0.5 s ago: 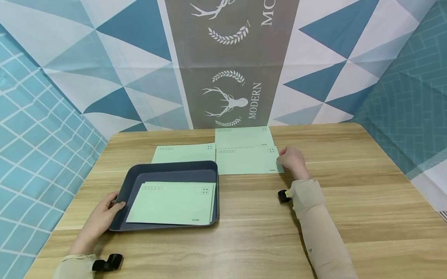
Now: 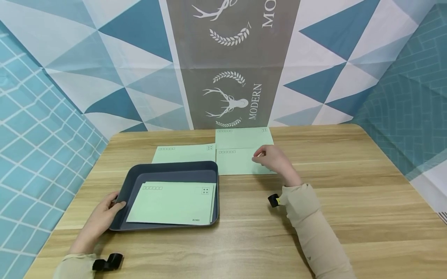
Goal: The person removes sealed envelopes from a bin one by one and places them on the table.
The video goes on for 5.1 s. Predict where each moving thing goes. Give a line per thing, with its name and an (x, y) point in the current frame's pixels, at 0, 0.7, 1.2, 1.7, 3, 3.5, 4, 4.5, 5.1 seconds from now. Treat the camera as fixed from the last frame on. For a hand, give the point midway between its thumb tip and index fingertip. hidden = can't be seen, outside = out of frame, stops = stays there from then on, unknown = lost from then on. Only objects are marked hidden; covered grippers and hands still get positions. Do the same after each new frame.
light green envelope: (174, 202) (174, 202) (174, 202) (174, 202) (172, 201) (171, 200) (168, 202) (172, 194) (177, 190)
right hand: (250, 158) (211, 179) (201, 194) unknown

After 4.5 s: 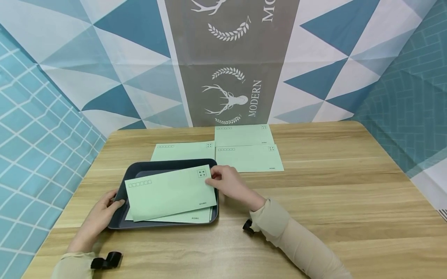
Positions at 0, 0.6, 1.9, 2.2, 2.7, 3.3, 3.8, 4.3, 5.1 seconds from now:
light green envelope: (171, 192) (176, 188) (187, 176) (189, 171) (193, 166) (193, 166) (216, 169) (249, 166) (259, 186)
right hand: (202, 184) (204, 178) (219, 162) (221, 160) (226, 156) (230, 155) (251, 158) (283, 160) (288, 179)

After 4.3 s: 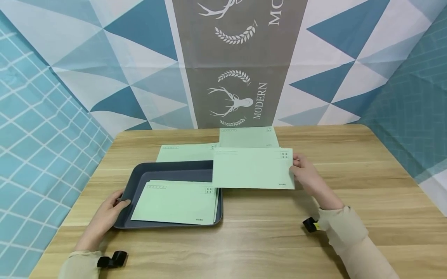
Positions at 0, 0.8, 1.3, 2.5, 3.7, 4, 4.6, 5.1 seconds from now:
light green envelope: (254, 168) (263, 189) (261, 192) stops
right hand: (288, 163) (293, 182) (290, 187) (291, 187) (291, 187) (290, 187) (285, 182) (245, 180)

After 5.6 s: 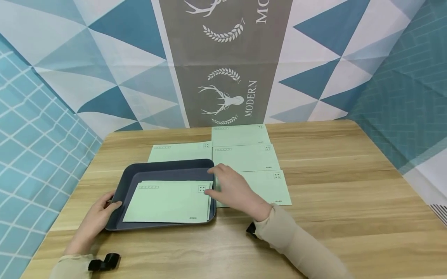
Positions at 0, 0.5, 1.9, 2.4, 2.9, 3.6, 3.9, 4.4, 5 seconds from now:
light green envelope: (170, 201) (170, 201) (170, 200) (169, 200) (167, 198) (162, 201) (161, 197) (162, 193) (168, 187)
right hand: (202, 183) (196, 192) (198, 197) (198, 197) (196, 196) (191, 190) (190, 186) (191, 180) (198, 171)

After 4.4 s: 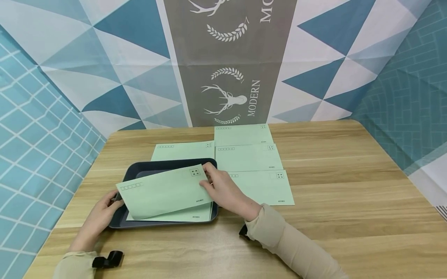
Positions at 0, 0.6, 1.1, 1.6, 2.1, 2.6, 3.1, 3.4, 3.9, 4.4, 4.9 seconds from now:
light green envelope: (166, 191) (171, 186) (173, 182) (194, 188) (224, 189) (256, 191) (270, 214) (262, 224) (264, 234) (262, 228) (261, 227)
right hand: (194, 179) (201, 170) (208, 168) (230, 176) (258, 177) (289, 183) (300, 204) (295, 216) (297, 223) stops

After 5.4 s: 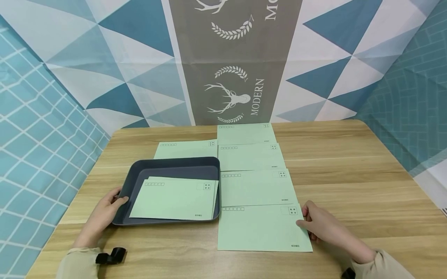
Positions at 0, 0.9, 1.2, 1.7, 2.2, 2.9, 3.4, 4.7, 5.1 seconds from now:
light green envelope: (263, 227) (263, 227) (243, 232) stops
light green envelope: (176, 198) (176, 198) (176, 198) (176, 198) (176, 198) (176, 198) (174, 197) (168, 197) (170, 187)
right hand: (298, 223) (299, 223) (288, 212) (235, 208) (203, 193) (201, 200) (202, 200) (197, 182) (201, 182)

